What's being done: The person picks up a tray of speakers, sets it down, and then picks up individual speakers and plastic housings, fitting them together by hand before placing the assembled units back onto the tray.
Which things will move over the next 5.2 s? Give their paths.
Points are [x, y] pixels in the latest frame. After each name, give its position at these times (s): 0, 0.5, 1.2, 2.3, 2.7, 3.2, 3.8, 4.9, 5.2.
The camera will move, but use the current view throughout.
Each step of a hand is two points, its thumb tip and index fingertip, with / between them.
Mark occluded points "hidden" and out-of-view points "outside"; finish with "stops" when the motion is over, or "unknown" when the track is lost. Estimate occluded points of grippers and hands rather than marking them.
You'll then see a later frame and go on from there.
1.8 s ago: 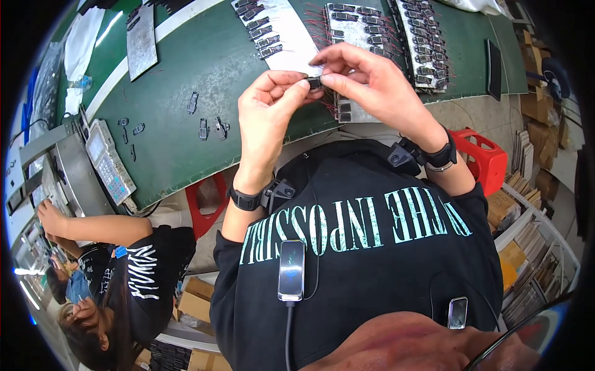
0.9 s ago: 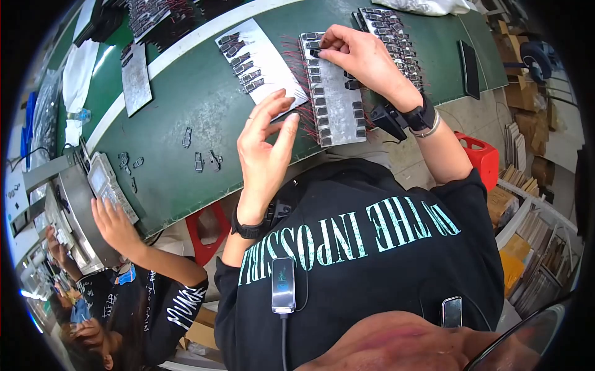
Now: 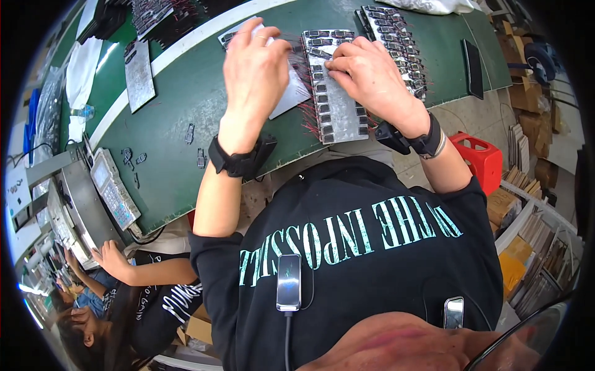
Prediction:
small black wired speaker: hidden [323, 75] [328, 92] [299, 109] [298, 111] [304, 115] [319, 109] [328, 61] [327, 61]
black plastic housing: [221, 157] [221, 157] [241, 148] [296, 110] [295, 113] [302, 116] [317, 110] [330, 61] [329, 61]
left hand: [285, 53]/[288, 46] [313, 106]/[306, 107] [243, 157]/[234, 156] [293, 119]/[289, 101] [293, 122]/[289, 104] [297, 124]/[295, 106] [310, 113]/[308, 105] [315, 60]/[311, 58] [316, 57]/[309, 56]
right hand: [337, 73]/[333, 66] [332, 72]/[313, 66] [340, 90]/[322, 80] [311, 107]/[306, 101] [308, 109]/[302, 104] [310, 115]/[306, 110] [327, 115]/[320, 102] [346, 77]/[337, 65] [345, 74]/[335, 63]

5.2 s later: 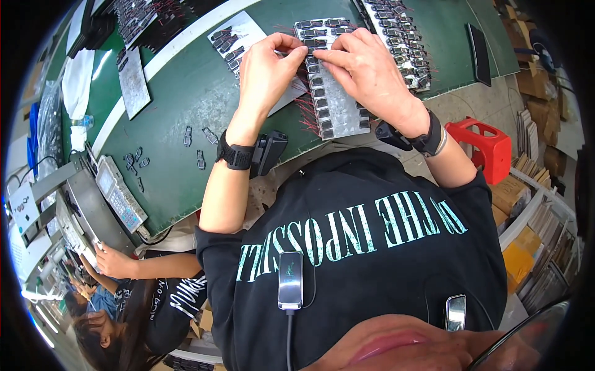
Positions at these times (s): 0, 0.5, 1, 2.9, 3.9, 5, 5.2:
small black wired speaker: hidden hidden hidden [297, 77] [290, 105] [308, 110] [309, 111]
black plastic housing: [210, 135] [210, 135] [210, 135] [210, 135] [277, 102] [306, 112] [307, 112]
left hand: [302, 49]/[296, 48] [295, 63]/[294, 59] [295, 68]/[292, 64] [292, 97]/[291, 89] [272, 117]/[261, 106] [302, 118]/[300, 103] [303, 119]/[300, 104]
right hand: [333, 64]/[321, 53] [332, 59]/[321, 47] [333, 61]/[322, 49] [308, 81]/[292, 77] [302, 106]/[291, 97] [317, 106]/[317, 102] [316, 107]/[317, 105]

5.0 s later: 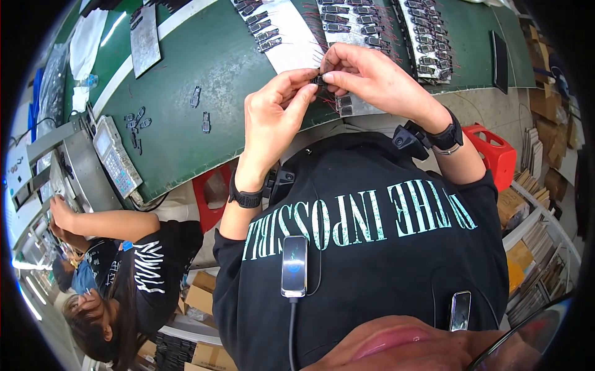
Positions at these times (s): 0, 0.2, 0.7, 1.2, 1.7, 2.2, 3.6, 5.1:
small black wired speaker: [319, 81] [319, 81] [322, 82] [318, 79] [311, 74] [312, 79] [307, 85] [296, 84]
black plastic housing: [317, 82] [317, 82] [320, 83] [316, 80] [308, 75] [309, 81] [303, 88] [293, 86]
left hand: [312, 88]/[311, 73] [312, 89]/[311, 74] [313, 89]/[312, 74] [308, 89]/[307, 71] [298, 83]/[298, 68] [303, 86]/[303, 70] [208, 131]/[232, 133] [290, 94]/[295, 73]
right hand: [328, 77]/[328, 74] [327, 78]/[328, 77] [328, 78]/[326, 76] [323, 79]/[320, 73] [321, 73]/[319, 67] [318, 75]/[314, 72] [315, 78]/[312, 75] [311, 82]/[306, 73]

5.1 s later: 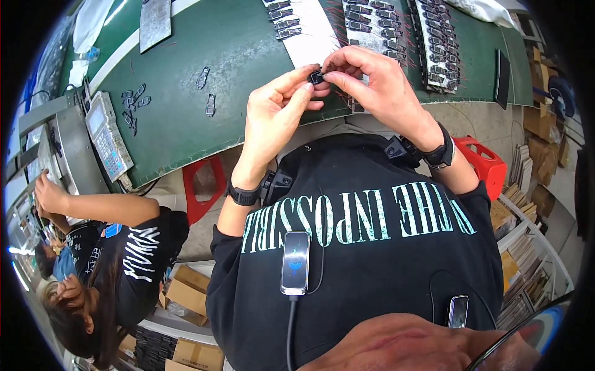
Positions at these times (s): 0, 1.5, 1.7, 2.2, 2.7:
small black wired speaker: [316, 77] [313, 89] [302, 73] [310, 28] [336, 37]
black plastic housing: [314, 78] [310, 89] [299, 73] [305, 30] [333, 38]
left hand: [309, 85]/[315, 65] [301, 86]/[304, 83] [291, 73]/[293, 70] [289, 31]/[289, 27] [322, 38]/[321, 36]
right hand: [332, 77]/[329, 67] [350, 69]/[343, 52] [362, 48]/[358, 34] [356, 47]/[354, 33] [378, 57]/[376, 44]

